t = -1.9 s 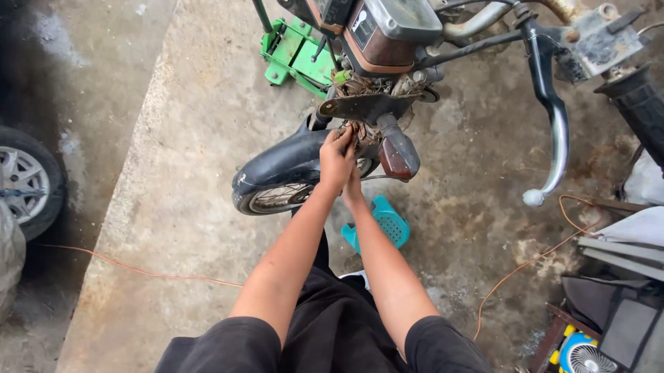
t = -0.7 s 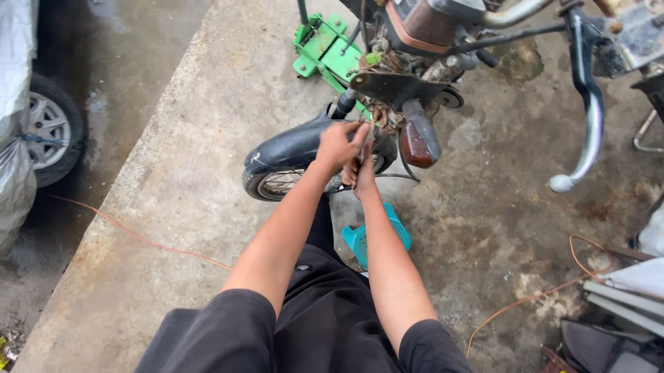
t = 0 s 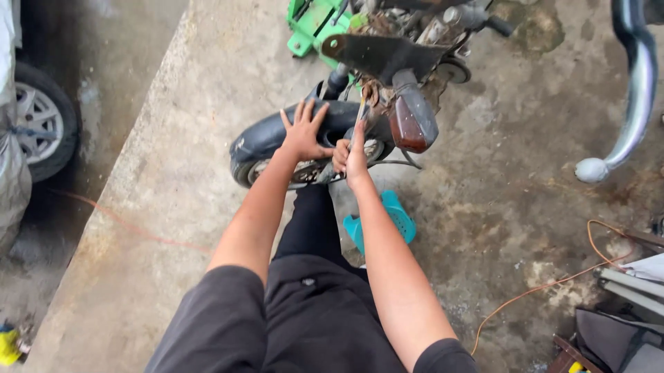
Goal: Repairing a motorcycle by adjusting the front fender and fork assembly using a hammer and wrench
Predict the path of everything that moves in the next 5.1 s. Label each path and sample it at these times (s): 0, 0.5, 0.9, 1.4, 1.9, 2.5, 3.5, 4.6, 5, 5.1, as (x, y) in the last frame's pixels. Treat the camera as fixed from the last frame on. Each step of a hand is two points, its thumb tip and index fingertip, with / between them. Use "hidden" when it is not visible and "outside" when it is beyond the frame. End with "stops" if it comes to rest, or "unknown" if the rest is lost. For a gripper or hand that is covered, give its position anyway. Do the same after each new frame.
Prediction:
silver combination wrench: (355, 126) (363, 122) (359, 125) (362, 133) (362, 129) (365, 128) (366, 137) (356, 151) (347, 121) (348, 102)
left hand: (336, 154)/(327, 103) (345, 95)/(329, 74) (350, 96)/(341, 84) (352, 95)/(343, 73) (355, 92)/(340, 61) (371, 112)/(359, 87) (358, 103)/(356, 91) (356, 111)/(355, 100) (361, 103)/(362, 100) (359, 105)/(360, 100)
right hand: (363, 123)/(345, 155) (364, 126)/(347, 161) (362, 128)/(344, 161) (364, 129)/(347, 161) (365, 128)/(348, 160) (354, 139)/(351, 136) (370, 158)/(364, 154) (352, 175)/(351, 161) (334, 166)/(337, 153) (344, 167)/(347, 156)

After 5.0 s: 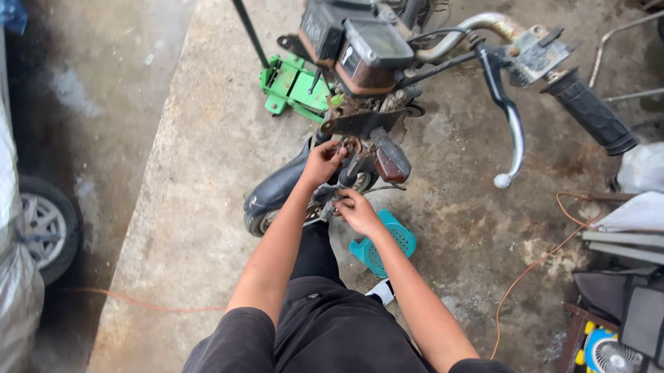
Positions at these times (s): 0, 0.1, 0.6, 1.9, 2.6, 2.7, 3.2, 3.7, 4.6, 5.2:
silver combination wrench: (338, 166) (335, 151) (301, 112) (245, 112) (307, 150) (314, 155) (332, 158) (327, 157) (328, 151) (333, 152)
motorcycle front wheel, black fender and fork assembly: (296, 184) (296, 183) (318, 179) (314, 175) (339, 198) (346, 202) (359, 204) (359, 204) (359, 204) (352, 194)
left hand: (346, 149)/(346, 147) (345, 151)/(344, 147) (333, 139)/(335, 129) (278, 118)/(283, 114) (320, 152)/(319, 152) (324, 154)/(320, 157) (335, 161)/(332, 163) (345, 149)/(337, 152) (334, 152)/(320, 152) (342, 150)/(330, 159)
right hand: (337, 205)/(337, 193) (346, 204)/(345, 193) (377, 254)/(377, 246) (255, 180)/(271, 170) (321, 238)/(327, 222) (330, 235)/(349, 216) (325, 194)/(333, 185) (298, 173)/(301, 163) (297, 153)/(297, 146) (303, 150)/(306, 147)

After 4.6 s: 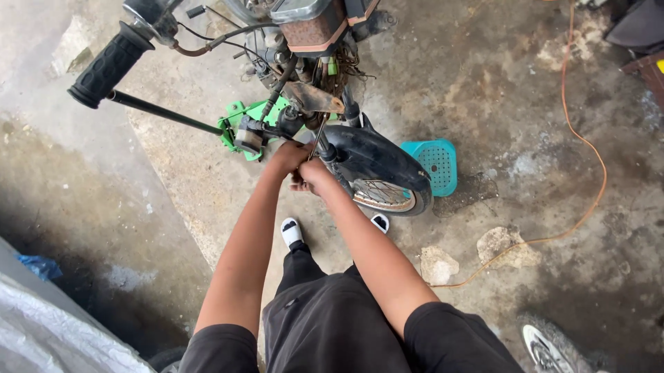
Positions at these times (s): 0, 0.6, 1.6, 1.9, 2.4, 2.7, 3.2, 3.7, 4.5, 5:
silver combination wrench: (314, 145) (306, 139) (305, 147) (303, 146) (306, 141) (301, 133) (308, 120) (296, 128) (305, 137) (318, 145)
motorcycle front wheel, black fender and fork assembly: (373, 161) (362, 157) (353, 153) (353, 153) (353, 153) (353, 153) (358, 141) (349, 148) (370, 161) (370, 155)
left hand: (317, 141)/(309, 151) (322, 134)/(321, 150) (320, 144)/(323, 158) (321, 145)/(321, 160) (321, 145)/(321, 161) (321, 137)/(320, 152) (321, 128)/(321, 141) (313, 129)/(313, 145) (314, 143)/(311, 138) (332, 152)/(323, 140)
right hand: (296, 169)/(291, 165) (297, 163)/(298, 159) (299, 163)/(303, 162) (294, 160)/(299, 160) (290, 167)/(296, 170) (287, 157)/(294, 161) (285, 151)/(294, 155) (278, 147)/(290, 152) (352, 190)/(356, 188) (418, 149)/(416, 148)

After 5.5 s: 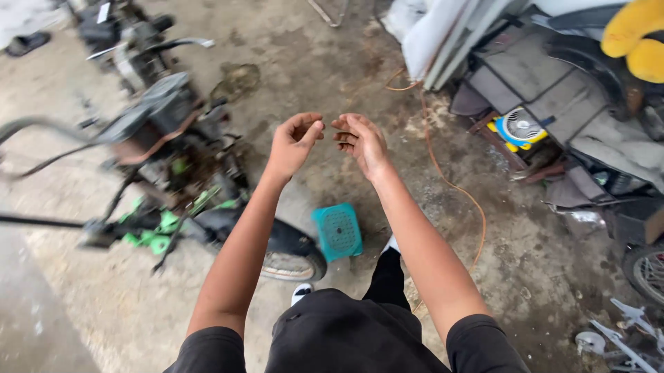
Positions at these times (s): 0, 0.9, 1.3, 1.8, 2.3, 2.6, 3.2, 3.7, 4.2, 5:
left hand: (322, 127)/(323, 120) outside outside outside outside outside outside outside outside outside
right hand: (350, 118)/(344, 119) outside outside outside outside outside outside outside outside outside

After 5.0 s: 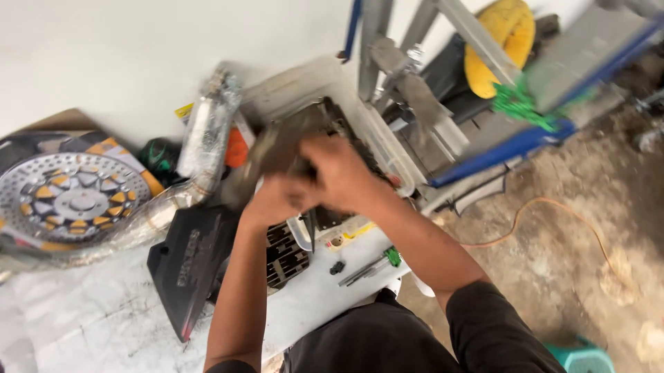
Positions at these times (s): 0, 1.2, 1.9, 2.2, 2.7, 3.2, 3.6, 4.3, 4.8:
rusty claw hammer: (310, 202) outside outside outside outside outside outside outside outside
left hand: (328, 195)/(327, 189) outside outside outside outside outside outside outside outside
right hand: (269, 177)/(299, 160) outside outside outside outside outside outside outside outside

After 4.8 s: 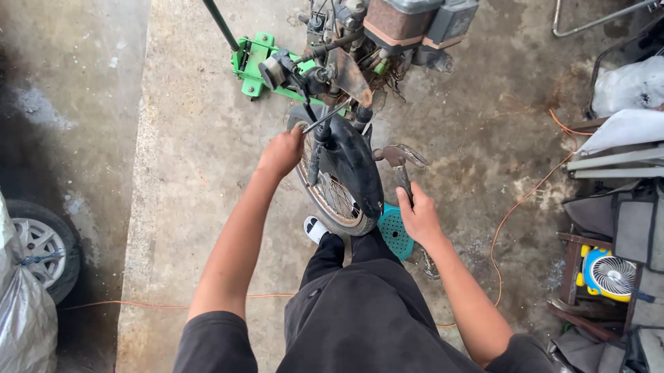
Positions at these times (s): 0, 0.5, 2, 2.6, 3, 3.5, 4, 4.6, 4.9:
silver combination wrench: (320, 121) (313, 120) (299, 118) (309, 115) (309, 115) (300, 128) (298, 164) (316, 120) (318, 115)
rusty claw hammer: (410, 202) (411, 200) (337, 153) (335, 146) (351, 139) (327, 154) (340, 153) (377, 211) (387, 212)
left hand: (305, 138)/(297, 138) (300, 134)/(291, 138) (292, 131)/(282, 136) (294, 128)/(284, 133) (296, 128)/(289, 137) (300, 136)/(291, 145) (283, 177)/(280, 177) (309, 133)/(299, 144) (309, 126)/(299, 142)
right hand: (401, 191)/(404, 202) (405, 190)/(405, 203) (343, 140)/(333, 148) (340, 130)/(329, 138) (349, 131)/(342, 140) (318, 151)/(328, 151) (330, 144)/(339, 155) (376, 203)/(365, 208) (384, 201)/(374, 207)

